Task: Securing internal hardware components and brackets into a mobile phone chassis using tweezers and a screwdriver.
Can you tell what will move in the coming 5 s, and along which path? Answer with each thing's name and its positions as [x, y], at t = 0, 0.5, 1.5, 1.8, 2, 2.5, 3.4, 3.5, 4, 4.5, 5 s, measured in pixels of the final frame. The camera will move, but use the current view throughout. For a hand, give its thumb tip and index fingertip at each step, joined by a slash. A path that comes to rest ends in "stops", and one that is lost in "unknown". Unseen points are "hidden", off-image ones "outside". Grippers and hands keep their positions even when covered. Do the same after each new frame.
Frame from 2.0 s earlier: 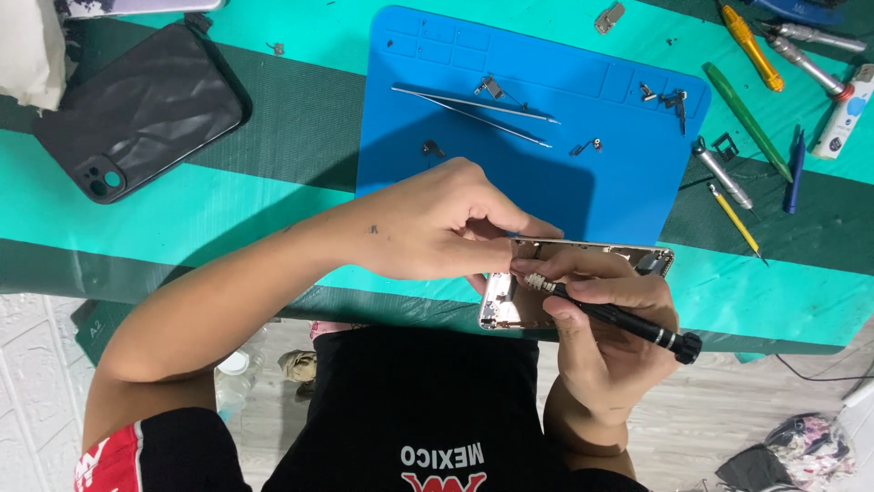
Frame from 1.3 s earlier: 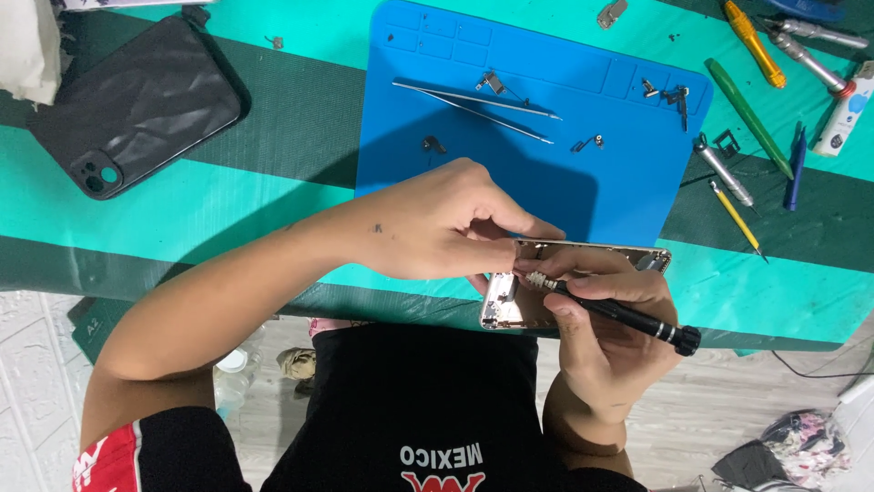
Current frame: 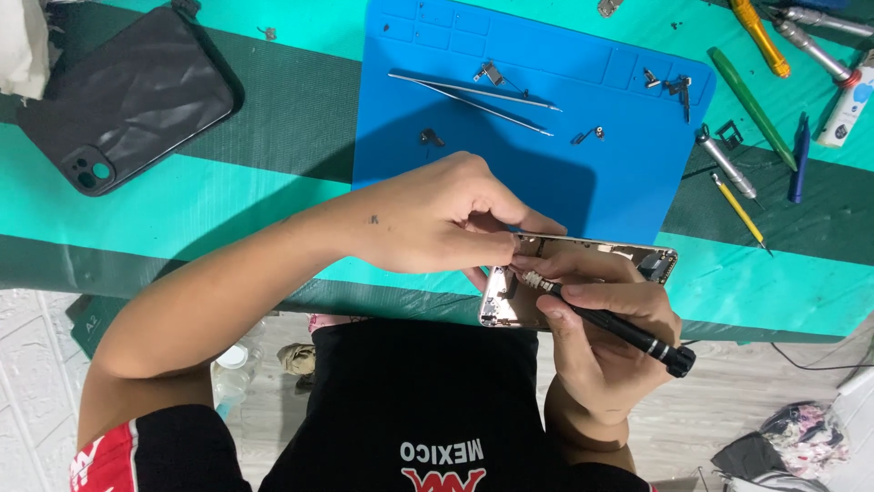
gold phone chassis: [574, 282] [571, 273] [542, 254] [546, 253] [543, 250] [538, 249] [536, 249] [536, 249] [525, 250] stops
black precision screwdriver: [609, 323] [595, 313] [561, 241] [596, 234] [580, 223] [568, 221] [561, 221] [561, 221] [559, 226] [544, 219] [533, 223]
left hand: [522, 246]/[529, 279] [511, 235]/[555, 256] [505, 199]/[559, 208] [502, 199]/[533, 228] [500, 198]/[548, 216] [504, 196]/[514, 228] [500, 195]/[542, 221] [503, 195]/[524, 229] [511, 194]/[548, 217] stops
right hand: [547, 300]/[574, 294] [530, 282]/[557, 270] [552, 235]/[566, 200] [606, 247]/[639, 195] [595, 235]/[618, 192] [583, 235]/[587, 203] [577, 240]/[584, 210] [575, 243]/[582, 208] [551, 232]/[578, 209] [542, 230]/[576, 201] [530, 257]/[564, 220]

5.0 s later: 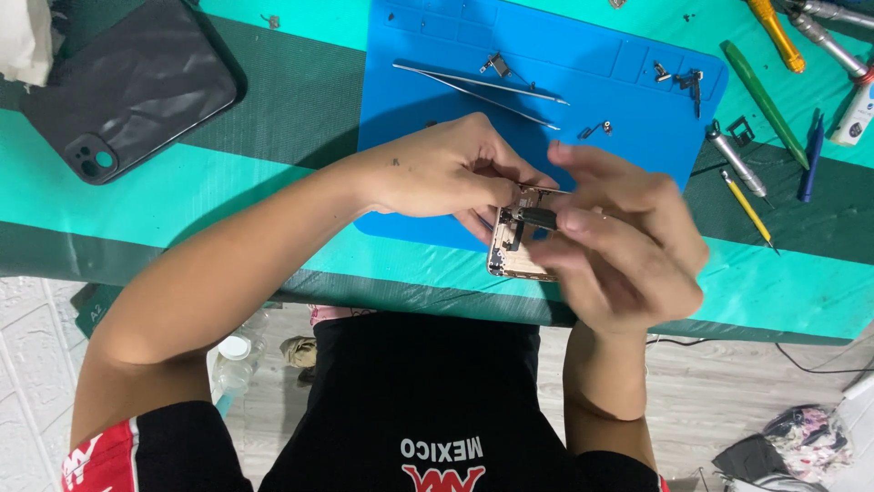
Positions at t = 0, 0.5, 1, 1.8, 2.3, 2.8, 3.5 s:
gold phone chassis: [527, 243] [538, 242] [537, 240] [532, 241] [524, 239] [537, 231] [461, 236]
black precision screwdriver: [541, 217] [551, 216] [548, 213] [553, 233] [564, 233] [759, 200] [691, 191]
left hand: [516, 194]/[560, 214] [515, 193]/[525, 224] [518, 193]/[549, 211] [521, 192]/[540, 213] [521, 194]/[559, 202] [509, 175]/[527, 184] [486, 155]/[503, 167]
right hand: [537, 252]/[573, 215] [581, 246]/[582, 205] [583, 231]/[578, 205] [574, 241]/[552, 238] [561, 267]/[541, 246] [780, 189]/[821, 173] [670, 149]/[684, 111]

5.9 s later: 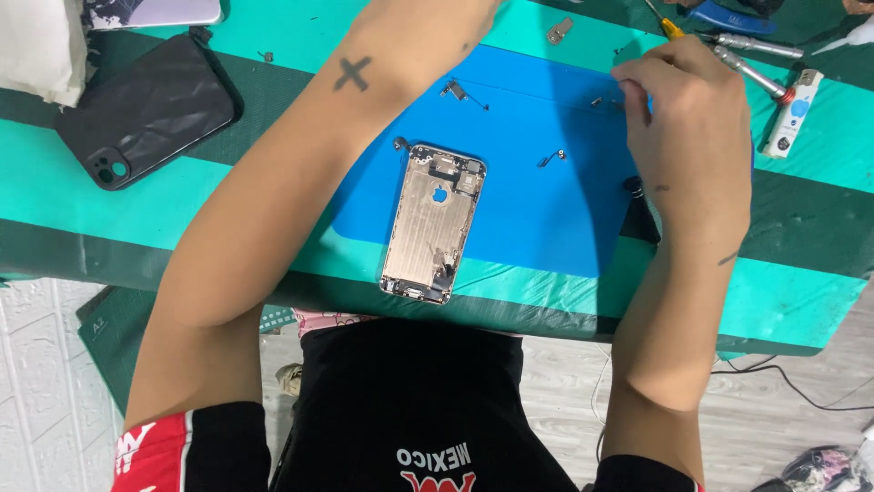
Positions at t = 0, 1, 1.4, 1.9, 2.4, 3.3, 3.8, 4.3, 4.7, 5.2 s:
gold phone chassis: [433, 223] [445, 244] [435, 235] [442, 207] [434, 214] [432, 228] [430, 230] stops
small silver metal bracket: hidden hidden hidden hidden hidden hidden [471, 157] [454, 175] stops
left hand: outside/[456, 3] [428, 218]/[433, 208] [417, 209]/[432, 178] [472, 149]/[502, 140] [457, 156]/[498, 152] [459, 165]/[498, 168] [458, 163]/[479, 175] [458, 184]/[475, 193] [463, 197]/[472, 208] [460, 192]/[479, 195]
right hand: [634, 80]/[616, 67] [583, 100]/[581, 98] [596, 101]/[598, 82] [590, 102]/[593, 91] [619, 95]/[616, 84] [565, 80]/[580, 88] [488, 168]/[484, 164] [461, 182]/[467, 184] [465, 191]/[468, 191] [467, 186]/[466, 179]

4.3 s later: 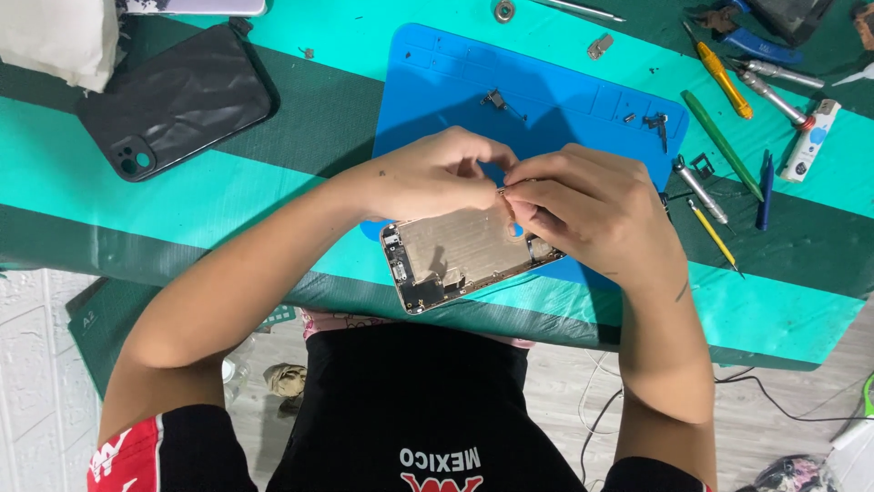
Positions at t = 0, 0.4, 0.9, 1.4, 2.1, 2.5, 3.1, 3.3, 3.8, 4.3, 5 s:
gold phone chassis: [471, 246] [477, 248] [473, 246] [474, 249] [468, 240] [390, 140] [285, 67] [372, 93] [460, 231] [464, 247] [466, 242]
long silver tweezers: [580, 8] [580, 8] [580, 8] [580, 8] [580, 8] [580, 8] [580, 8] [580, 8] outside [675, 274] [654, 238]
left hand: [503, 198]/[517, 207] [504, 211]/[513, 222] [502, 206]/[521, 209] [495, 219]/[531, 196] [491, 201]/[523, 180] [400, 82]/[438, 49] outside [348, 44]/outside [466, 181]/[524, 174] [487, 195]/[538, 184] [484, 201]/[523, 182]

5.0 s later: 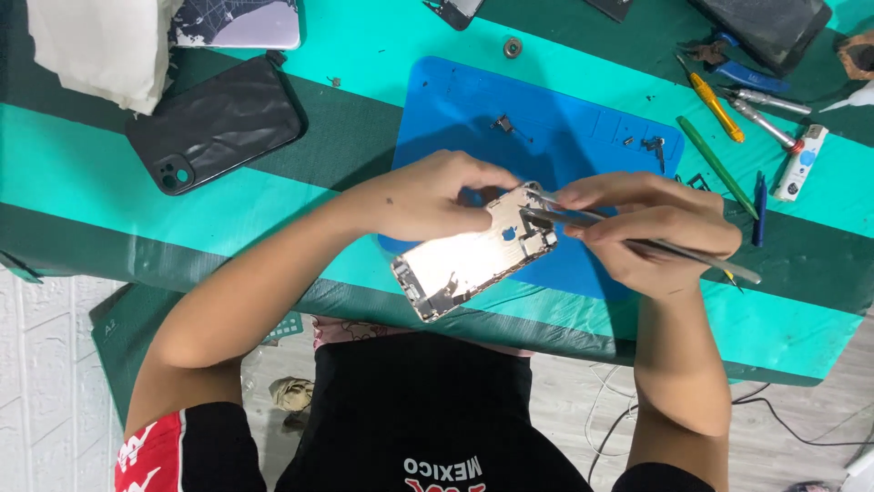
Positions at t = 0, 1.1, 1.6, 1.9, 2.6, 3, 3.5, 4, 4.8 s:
long silver tweezers: [642, 242] [623, 195] [658, 185] [665, 179] [595, 218] [592, 228] [580, 226] [550, 256] [570, 151]
small silver metal bracket: hidden [523, 178] [529, 176] [519, 183] [521, 202] [519, 206] [520, 205] [515, 202] [502, 146]
left hand: [491, 215]/[528, 198] [510, 176]/[518, 175] [511, 176]/[525, 164] [519, 194]/[513, 172] [514, 196]/[516, 194] [514, 197]/[517, 194] [513, 197]/[517, 198] [510, 197]/[520, 199] [492, 146]/[498, 147]
right hand: [578, 228]/[586, 232] [549, 211]/[567, 193] [598, 191]/[599, 181] [611, 182]/[612, 177] [532, 227]/[548, 189] [519, 227]/[530, 201] [523, 223]/[533, 194] [526, 236]/[525, 213] [575, 146]/[571, 136]

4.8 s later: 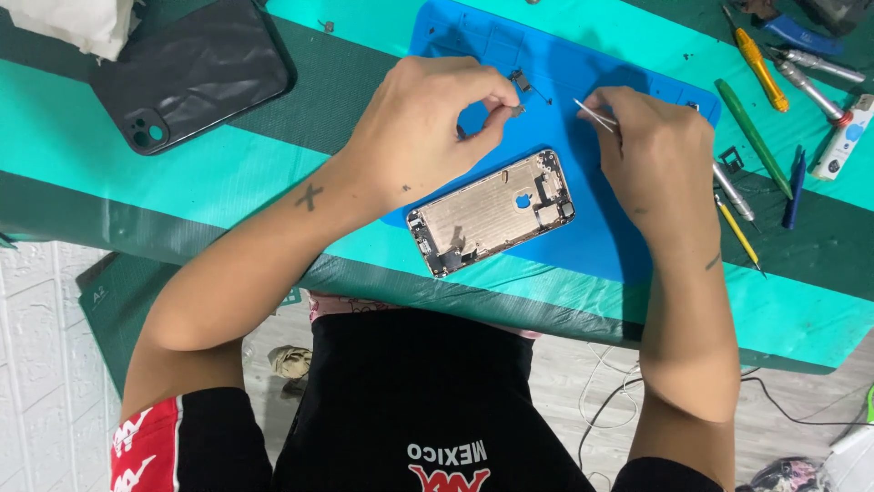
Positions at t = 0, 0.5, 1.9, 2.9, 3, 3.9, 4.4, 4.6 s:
long silver tweezers: [597, 116] [615, 83] [626, 83] [716, 115] [716, 113] [696, 202] [688, 225] [677, 232]
small silver metal bracket: [518, 109] [524, 91] [557, 133] [536, 109] [528, 107] [545, 150] stops
left hand: [506, 109]/[513, 110] [514, 90]/[520, 87] [542, 121]/[552, 122] [522, 102]/[523, 97] [524, 103]/[529, 89] [539, 146]/[556, 125] stops
right hand: [597, 112]/[593, 101] [601, 72]/[598, 70] [600, 77]/[600, 81] [705, 119]/[648, 111] [707, 127]/[659, 105] [605, 182]/[641, 182] [600, 192]/[632, 203] [601, 205]/[629, 211]

